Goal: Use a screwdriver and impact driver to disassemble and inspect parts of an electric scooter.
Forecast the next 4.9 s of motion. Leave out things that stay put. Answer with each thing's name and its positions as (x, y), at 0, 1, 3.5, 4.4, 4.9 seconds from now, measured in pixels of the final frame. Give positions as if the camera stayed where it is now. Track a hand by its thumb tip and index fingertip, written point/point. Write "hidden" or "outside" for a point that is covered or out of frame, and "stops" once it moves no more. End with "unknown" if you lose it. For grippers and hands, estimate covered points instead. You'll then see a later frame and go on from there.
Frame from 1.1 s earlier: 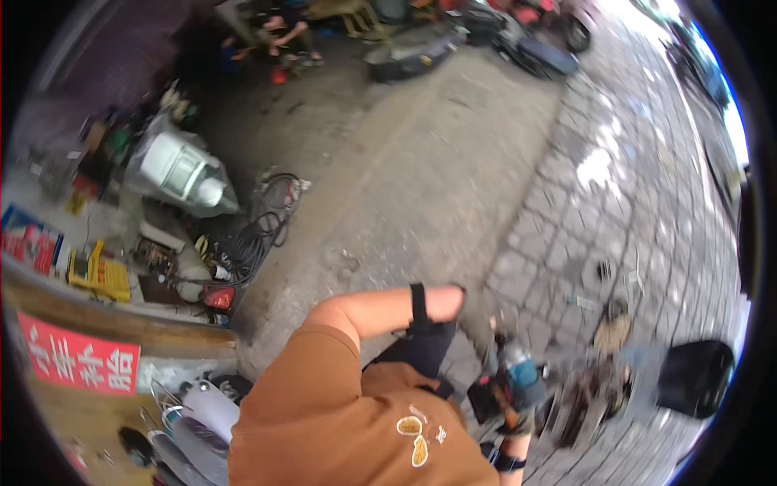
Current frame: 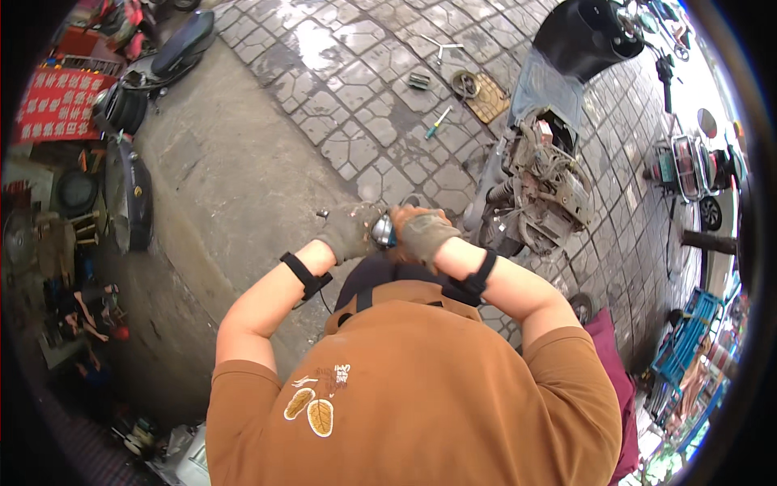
cordless impact driver: (386, 231) (452, 174) hidden hidden hidden
left hand: (384, 243)/(383, 212) (285, 264)/(278, 264) (232, 330)/(241, 330) (181, 368)/(192, 368) (156, 375)/(159, 373)
right hand: (398, 254)/(402, 221) (445, 177)/(459, 187) (217, 160)/(222, 147) (111, 278)/(113, 268) (125, 298)/(127, 290)

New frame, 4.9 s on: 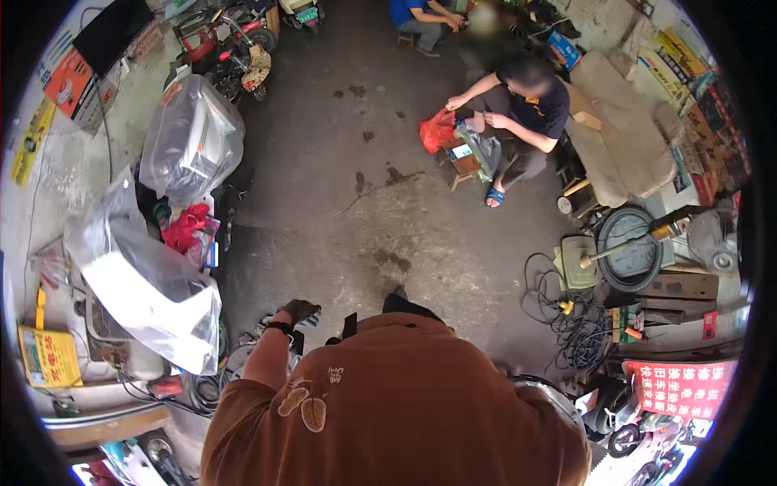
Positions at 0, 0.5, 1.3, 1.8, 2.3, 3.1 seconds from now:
left hand: (320, 309)/(321, 317) (291, 286)/(287, 290) (287, 102)/(290, 108) (276, 68)/(277, 74) (320, 30)/(317, 34) (333, 15)/(332, 17)
right hand: (458, 359)/(466, 353) (413, 135)/(418, 143) (380, 73)/(385, 75) (369, 51)/(379, 58) (378, 33)/(384, 36) outside

